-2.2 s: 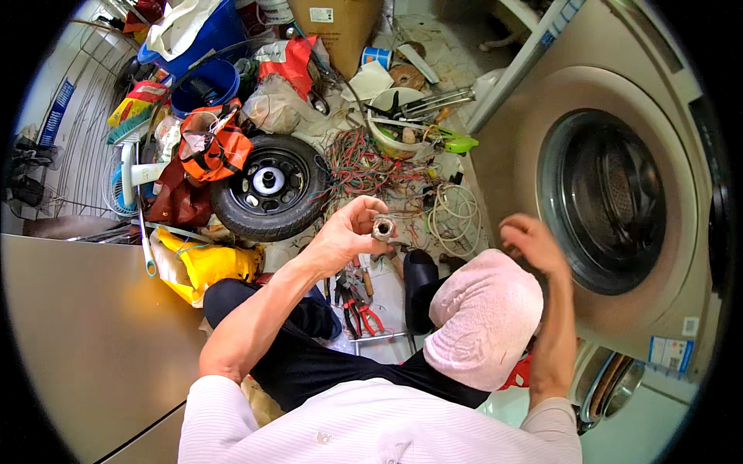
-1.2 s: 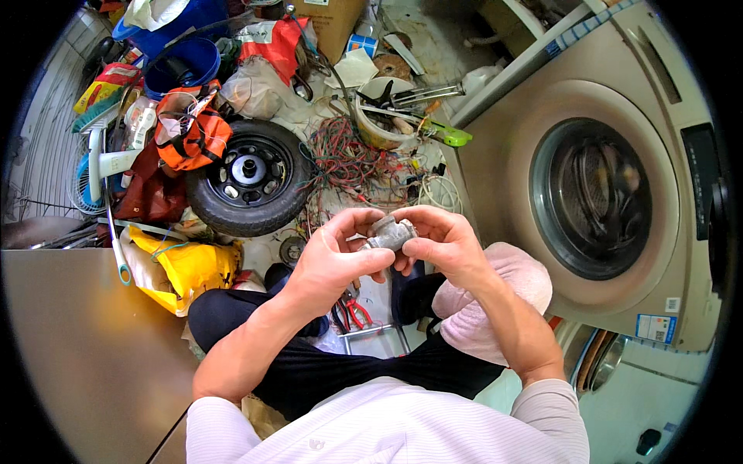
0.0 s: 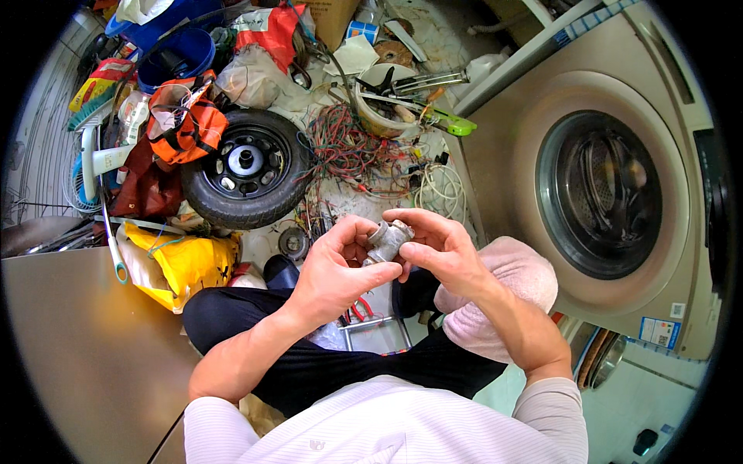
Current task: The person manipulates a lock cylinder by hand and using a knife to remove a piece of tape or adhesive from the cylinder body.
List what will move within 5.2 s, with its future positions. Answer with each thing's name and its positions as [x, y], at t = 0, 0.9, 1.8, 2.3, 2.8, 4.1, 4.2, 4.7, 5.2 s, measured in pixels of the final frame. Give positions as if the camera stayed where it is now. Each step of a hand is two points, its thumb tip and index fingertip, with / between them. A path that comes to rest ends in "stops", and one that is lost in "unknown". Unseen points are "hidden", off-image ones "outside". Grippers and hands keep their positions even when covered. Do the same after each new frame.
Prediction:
silver metal pipe fitting: [388, 241] [390, 244] [393, 256] [395, 246] [389, 240] [384, 251] stops
left hand: [396, 267]/[386, 237] [379, 258]/[385, 237] [372, 259]/[401, 240] [372, 253]/[400, 237] [387, 261]/[385, 247] [383, 266]/[376, 241] [385, 269]/[376, 242] [387, 269]/[386, 235] [372, 264]/[375, 222]
right hand: [403, 250]/[386, 214] [399, 262]/[395, 228] [399, 270]/[402, 240] [405, 252]/[403, 228] [396, 251]/[387, 225] [406, 247]/[397, 239] [403, 250]/[396, 241] [393, 259]/[394, 231] [392, 262]/[390, 232]

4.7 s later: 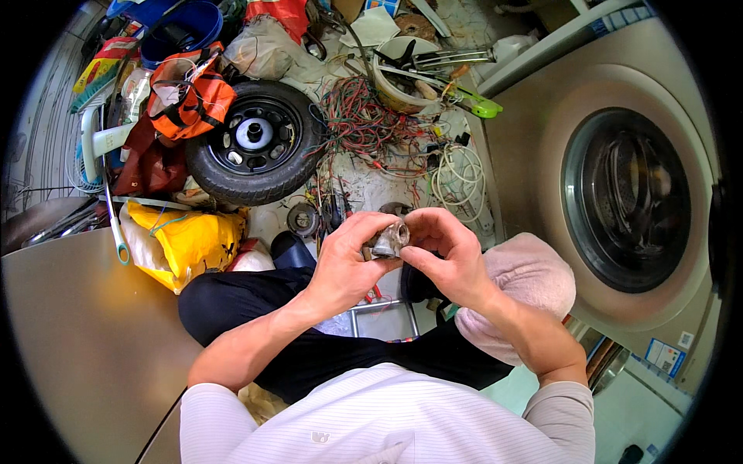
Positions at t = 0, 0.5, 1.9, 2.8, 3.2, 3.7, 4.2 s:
left hand: [397, 260]/[399, 223] [381, 253]/[388, 209] [391, 246]/[389, 219] [400, 251]/[396, 224] [399, 249]/[396, 221] stops
right hand: [404, 250]/[408, 220] [403, 253]/[404, 220] [410, 244]/[409, 214] [400, 253]/[390, 234] [406, 246]/[400, 223] [411, 245]/[413, 217] [411, 247]/[412, 215]

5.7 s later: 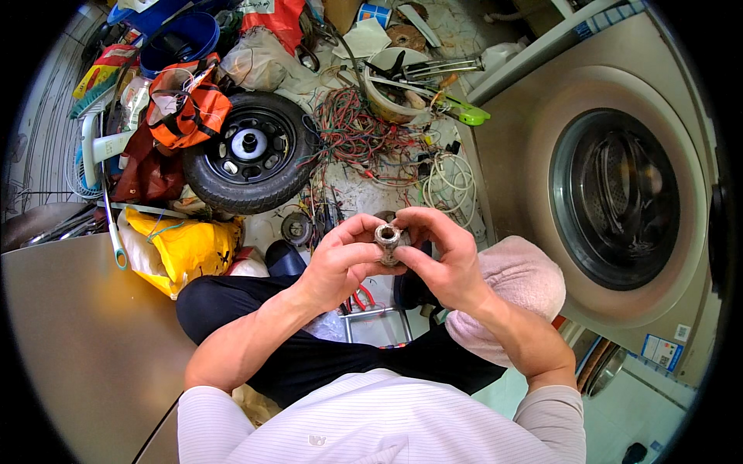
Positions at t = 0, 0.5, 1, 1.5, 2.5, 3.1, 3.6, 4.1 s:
silver metal pipe fitting: [388, 242] [389, 249] [390, 241] [384, 249] [387, 257] [382, 238] [379, 239] [386, 242]
left hand: [377, 247]/[388, 227] [375, 232]/[399, 235] [378, 253]/[398, 226] [380, 269]/[400, 250] [384, 272]/[399, 258] [387, 254]/[385, 226] [388, 253]/[385, 231] [376, 252]/[390, 231]
right hand: [401, 252]/[403, 215] [412, 234]/[400, 224] [403, 246]/[403, 221] [395, 261]/[396, 232] [394, 259]/[392, 246] [411, 225]/[398, 224] [404, 229]/[393, 225] [401, 241]/[391, 225]

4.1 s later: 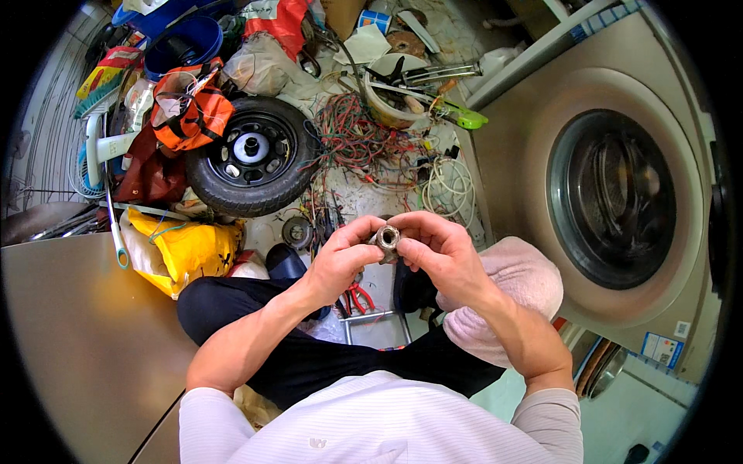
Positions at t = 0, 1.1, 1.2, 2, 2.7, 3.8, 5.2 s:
silver metal pipe fitting: [387, 242] [619, 348] [599, 346] hidden hidden hidden hidden
brass lock cylinder: hidden hidden hidden hidden hidden [517, 328] [433, 179]
left hand: [377, 252]/[390, 232] [373, 222]/[376, 212] [370, 225]/[372, 216] [335, 261]/[339, 252] [324, 261]/[330, 252] [345, 258]/[346, 247] [314, 212]/[317, 194]
right hand: [401, 241]/[391, 226] [617, 364]/[613, 329] [593, 359]/[589, 333] [461, 290]/[456, 292] [458, 308]/[463, 303] [514, 330]/[521, 325] [424, 190]/[435, 177]

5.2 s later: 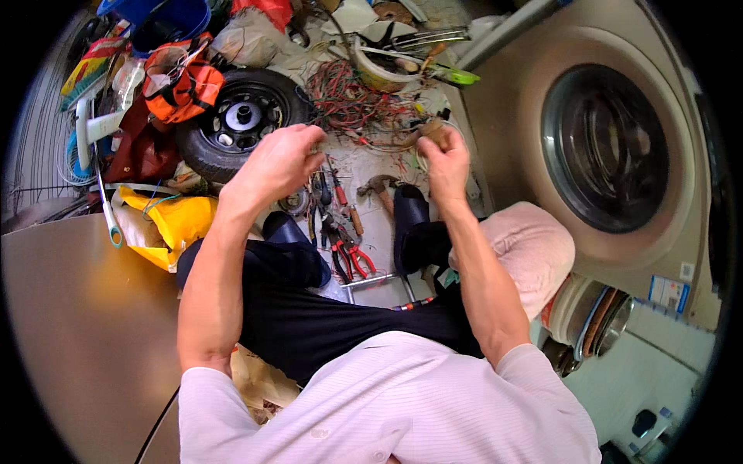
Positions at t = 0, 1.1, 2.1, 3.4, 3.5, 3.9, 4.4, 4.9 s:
brass lock cylinder: [433, 131] [312, 200] hidden hidden hidden hidden hidden hidden
left hand: [319, 162]/[320, 143] [264, 154]/[261, 130] [266, 162]/[264, 137] [265, 168]/[264, 145] stops
right hand: [425, 141]/[435, 130] [317, 201]/[314, 194] [316, 205]/[313, 199] [312, 206]/[314, 199] [312, 204]/[314, 197] [318, 205]/[321, 199] stops

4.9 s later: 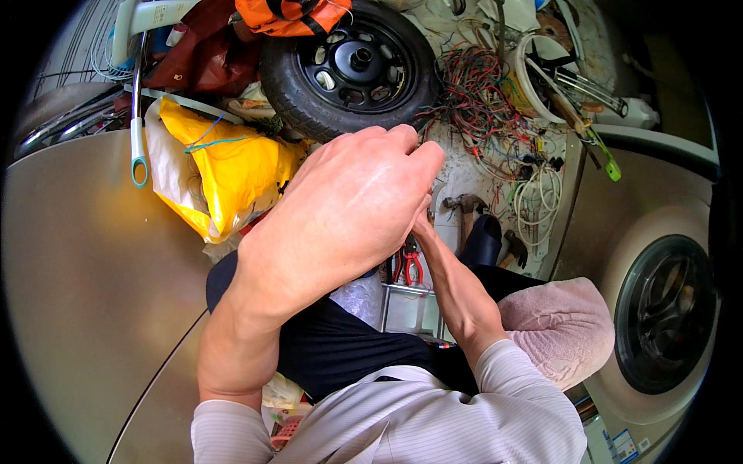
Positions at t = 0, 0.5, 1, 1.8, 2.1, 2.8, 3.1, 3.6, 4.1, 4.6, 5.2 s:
brass lock cylinder: hidden hidden [434, 186] [546, 249] [538, 243] [529, 257] stops
right hand: [389, 195]/[392, 187] [389, 194]/[392, 187] [440, 196]/[436, 180] [546, 264]/[563, 248] [538, 269]/[559, 247] [530, 277]/[548, 239] [541, 278]/[544, 235] [546, 276]/[540, 230] [544, 273]/[532, 233] [540, 278]/[526, 238] [560, 247]/[515, 252]

